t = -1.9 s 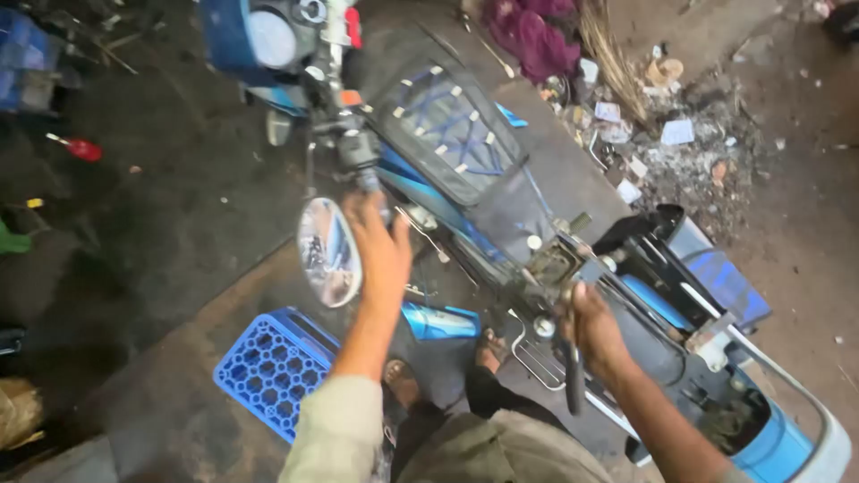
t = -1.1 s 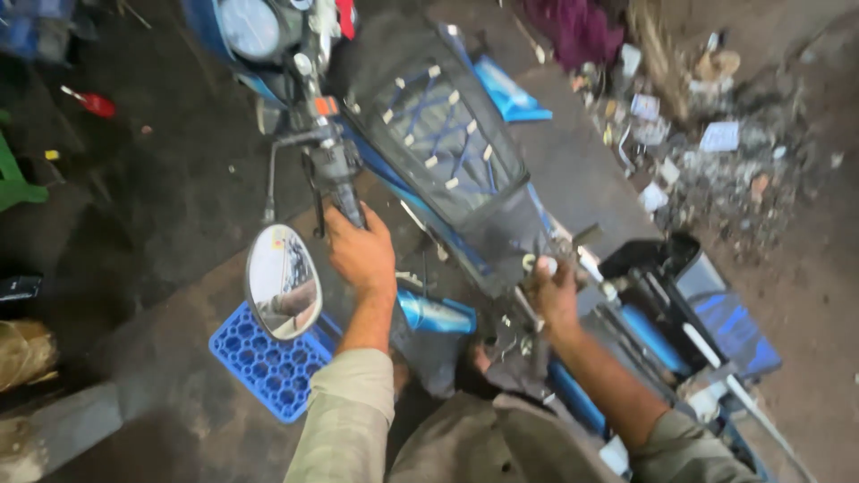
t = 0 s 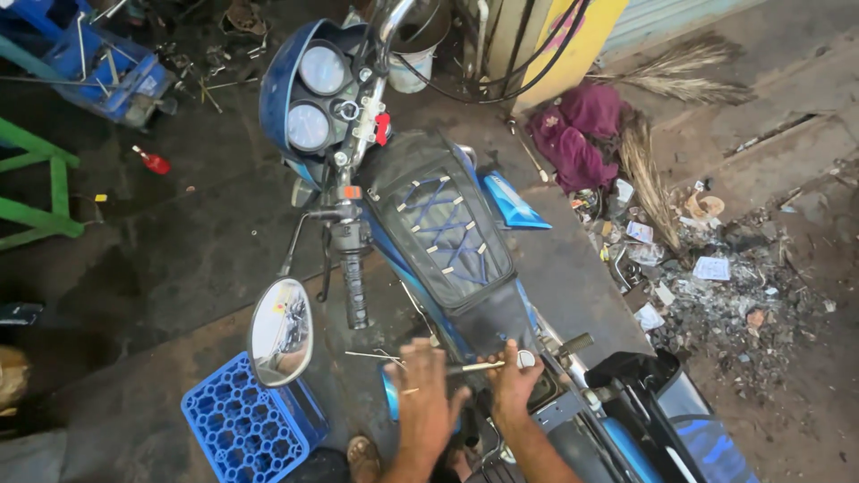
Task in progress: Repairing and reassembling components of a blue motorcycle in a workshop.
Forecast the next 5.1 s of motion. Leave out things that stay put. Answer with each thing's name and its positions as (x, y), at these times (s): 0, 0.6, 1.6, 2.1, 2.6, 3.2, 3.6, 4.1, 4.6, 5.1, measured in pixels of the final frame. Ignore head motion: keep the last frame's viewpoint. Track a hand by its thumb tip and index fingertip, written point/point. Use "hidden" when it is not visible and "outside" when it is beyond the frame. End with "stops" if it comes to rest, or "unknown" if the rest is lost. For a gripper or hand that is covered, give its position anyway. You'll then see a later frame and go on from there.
ratchet wrench with black grip: (467, 368) (485, 388) (496, 396) (541, 336) (533, 318) (537, 335) (537, 347) (548, 340) (527, 312) (551, 340)
motorcycle handlebar with mirror and gauges: (365, 123) (365, 123) (351, 112) stops
left hand: (453, 372)/(415, 345) (490, 398)/(486, 404) (366, 254)/(333, 254) (348, 254)/(328, 258) (350, 259)/(330, 264) stops
right hand: (510, 342)/(523, 350) (502, 343)/(520, 340) (480, 348)/(485, 338) (493, 378)/(489, 347) (503, 370)/(507, 359) (499, 365)/(504, 348) (486, 344)/(511, 347) (478, 355)/(495, 356) (481, 369)/(496, 360) (501, 379)/(484, 344)

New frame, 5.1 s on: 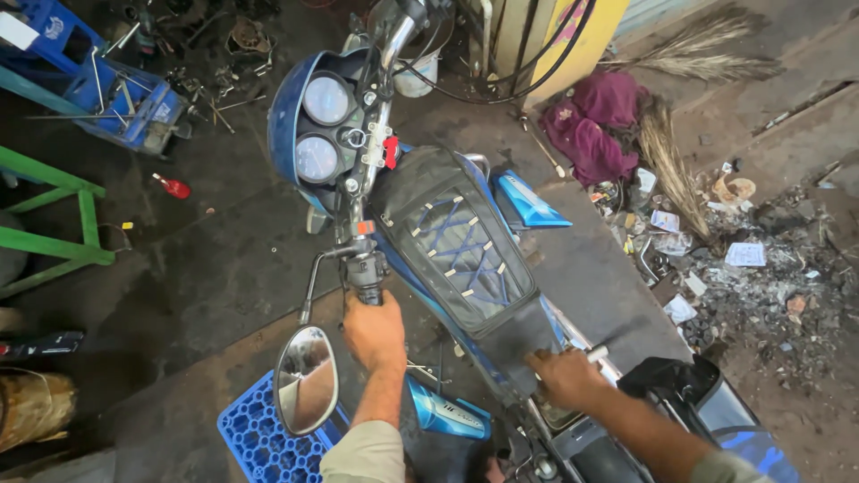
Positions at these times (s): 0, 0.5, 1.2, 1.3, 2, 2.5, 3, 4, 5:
ratchet wrench with black grip: (596, 354) (592, 358) (562, 415) (584, 405) (599, 385) (612, 355) (650, 459) (633, 429) (642, 431)
motorcycle handlebar with mirror and gauges: (374, 146) (369, 144) (370, 145) (370, 145) (361, 146) (361, 151) (344, 181) (380, 142) (395, 155)
left hand: (385, 290)/(360, 294) (380, 288)/(358, 292) (382, 288)/(358, 295) (382, 287)/(358, 293) (376, 288)/(355, 295) (377, 293)/(355, 300) (366, 298)/(345, 305) (388, 285)/(366, 295) (395, 298)/(376, 305)
right hand: (547, 397)/(525, 362) (544, 385)/(528, 367) (527, 382)/(551, 350) (535, 389)/(549, 352) (533, 394)/(537, 361) (556, 384)/(544, 353) (622, 464)/(629, 435) (601, 468)/(608, 424) (569, 398)/(577, 388)

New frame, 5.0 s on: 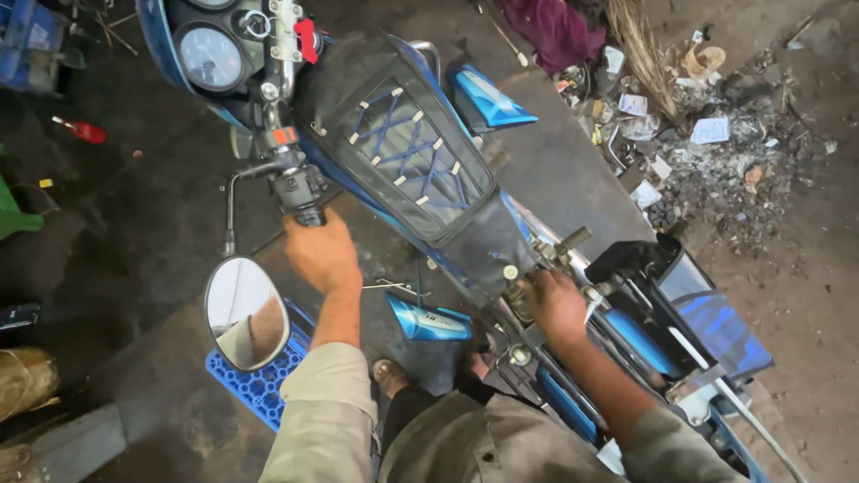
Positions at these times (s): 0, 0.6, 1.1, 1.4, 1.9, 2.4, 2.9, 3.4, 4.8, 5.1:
motorcycle handlebar with mirror and gauges: (285, 32) (282, 19) stops
left hand: (325, 209)/(306, 220) (327, 197)/(305, 209) (325, 197)/(306, 210) (326, 197)/(308, 209) (331, 196)/(308, 207) (335, 197)/(306, 201) stops
right hand: (523, 284)/(531, 274) (515, 278)/(511, 262) (507, 268)/(515, 264) (524, 274)/(513, 257) (511, 263)/(522, 272) (515, 258)/(516, 273) (517, 281)/(521, 271) (512, 265)/(524, 256) (511, 266)/(520, 256) (523, 274)/(518, 259)

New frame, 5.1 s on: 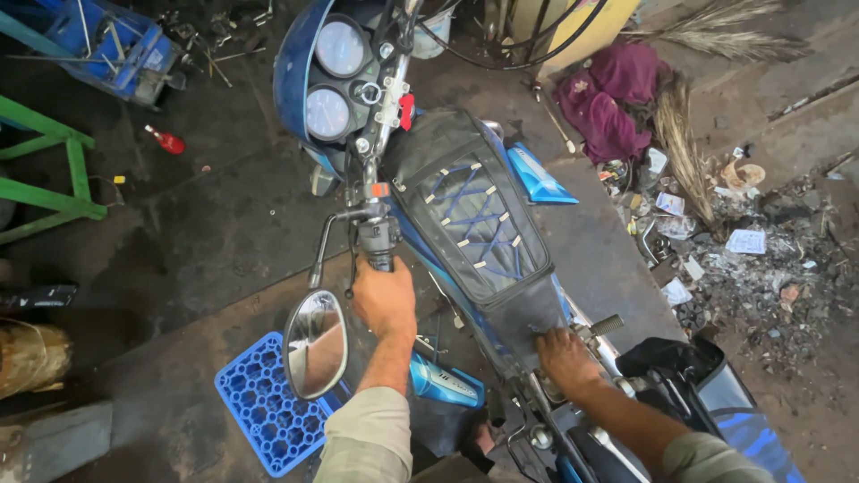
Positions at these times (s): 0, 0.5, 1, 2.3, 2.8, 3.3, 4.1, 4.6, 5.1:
ratchet wrench with black grip: (615, 452) (615, 452) (615, 452) (615, 452) (615, 452) (602, 429) (579, 406) (521, 385) (603, 329)
motorcycle handlebar with mirror and gauges: (391, 103) (387, 102) (385, 99) (396, 77) (345, 165) (324, 181) (292, 205) (316, 190) (394, 92)
left hand: (396, 256)/(367, 252) (394, 255)/(367, 255) (391, 257)/(363, 254) (341, 227)/(316, 219) (324, 221)/(300, 206) unknown
right hand: (551, 358)/(548, 341) (553, 366)/(547, 331) (548, 340)/(543, 344) (550, 332)/(547, 344) (571, 360)/(584, 368) (573, 436)/(583, 402) (577, 339)/(573, 328) (562, 323)/(566, 330) (544, 371)/(535, 351)

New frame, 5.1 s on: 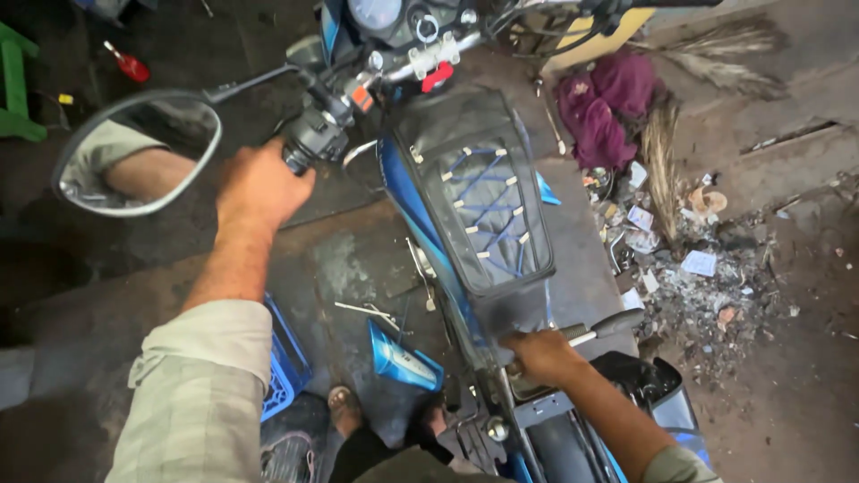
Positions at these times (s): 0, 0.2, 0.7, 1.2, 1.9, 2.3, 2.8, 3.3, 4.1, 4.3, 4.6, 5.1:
ratchet wrench with black grip: (584, 337) (587, 346) (580, 328) (573, 311) (554, 387) (559, 389) (579, 382) (586, 348) (589, 373) (575, 327) (526, 410) (567, 313)
right hand: (516, 367)/(509, 346) (507, 363)/(513, 330) (521, 367)/(510, 335) (558, 370)/(506, 333) (510, 368)/(530, 344) (514, 356)/(532, 343) (518, 376)/(529, 336) (534, 366)/(524, 347) (532, 361)/(527, 346) (540, 357)/(524, 335) (522, 375)/(539, 340) (536, 355)/(529, 350)

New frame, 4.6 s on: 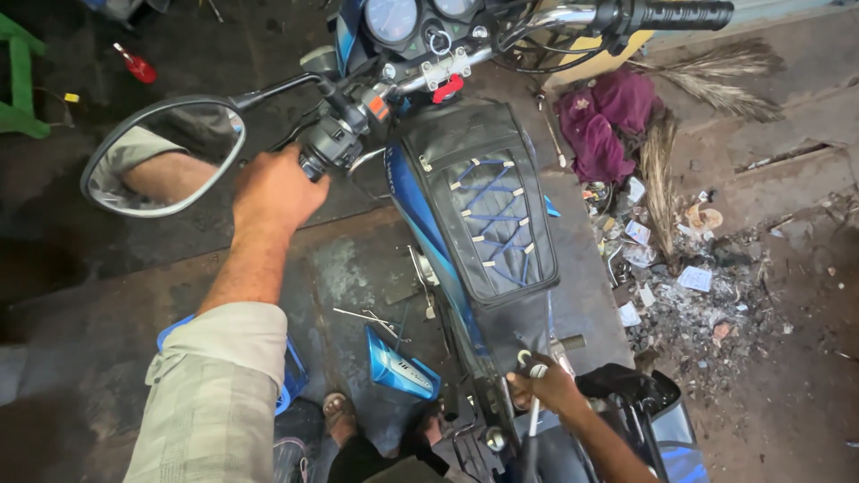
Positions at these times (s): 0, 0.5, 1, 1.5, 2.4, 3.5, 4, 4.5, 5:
ratchet wrench with black grip: (533, 423) (570, 326) (592, 405) (573, 394) hidden (546, 408) stops
motorcycle handlebar with mirror and gauges: (444, 70) (448, 76) (374, 108) (359, 109) (443, 75) (458, 66) stops
silver bolt with washer: (523, 357) (523, 357) (523, 357) (523, 357) (535, 342) (526, 352) (520, 348) hidden hidden
right hand: (525, 386)/(541, 351) (538, 366)/(531, 361) (566, 424)/(562, 376) (537, 427)/(540, 402) (533, 345)/(544, 346) (523, 350)/(530, 363) (527, 346)/(518, 345) (529, 342)/(521, 353) (525, 344)/(520, 357)

